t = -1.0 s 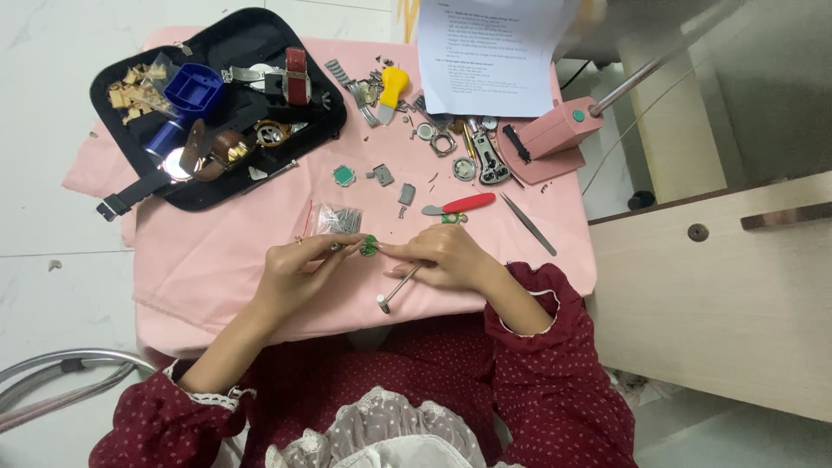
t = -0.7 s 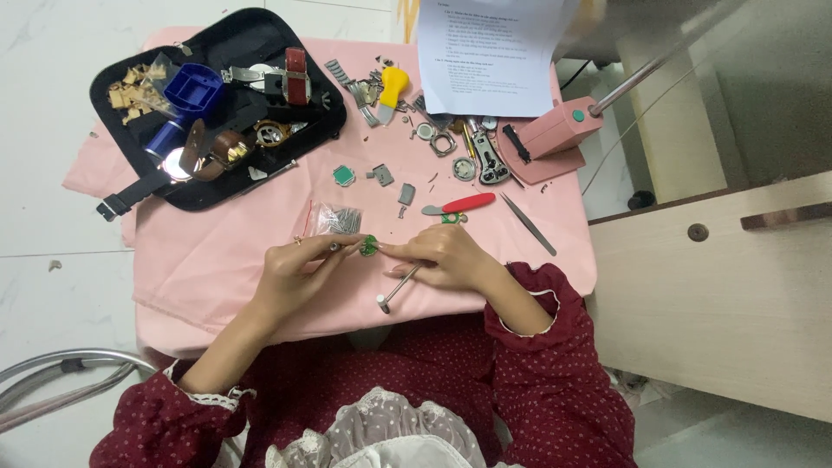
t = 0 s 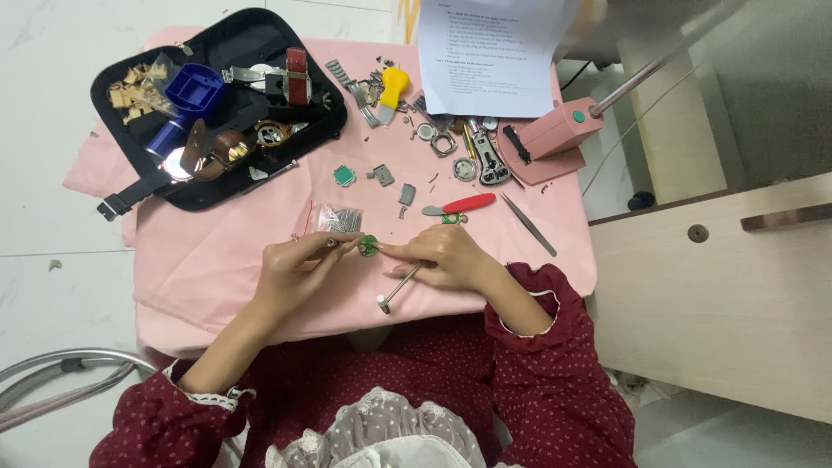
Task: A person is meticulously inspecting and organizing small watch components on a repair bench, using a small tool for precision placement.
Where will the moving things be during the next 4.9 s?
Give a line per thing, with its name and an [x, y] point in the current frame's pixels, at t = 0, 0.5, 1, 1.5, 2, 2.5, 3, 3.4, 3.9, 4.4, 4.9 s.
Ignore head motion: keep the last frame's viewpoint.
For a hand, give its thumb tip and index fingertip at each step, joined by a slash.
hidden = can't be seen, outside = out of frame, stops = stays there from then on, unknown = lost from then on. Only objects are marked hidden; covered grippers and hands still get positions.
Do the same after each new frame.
small watchmaker's hammer with white head: [399, 286] [399, 286] [399, 286] [399, 286] [399, 285] [399, 285] [398, 286] [404, 283] [369, 246] [334, 257] [342, 250]
right hand: [393, 273]/[382, 251] [393, 272]/[381, 251] [393, 273]/[381, 251] [391, 273]/[381, 251] [392, 272]/[382, 250] [392, 272]/[382, 250] [392, 273]/[381, 251] [397, 274]/[384, 248] [387, 230]/[402, 228] [358, 238]/[378, 231] [364, 230]/[389, 229]

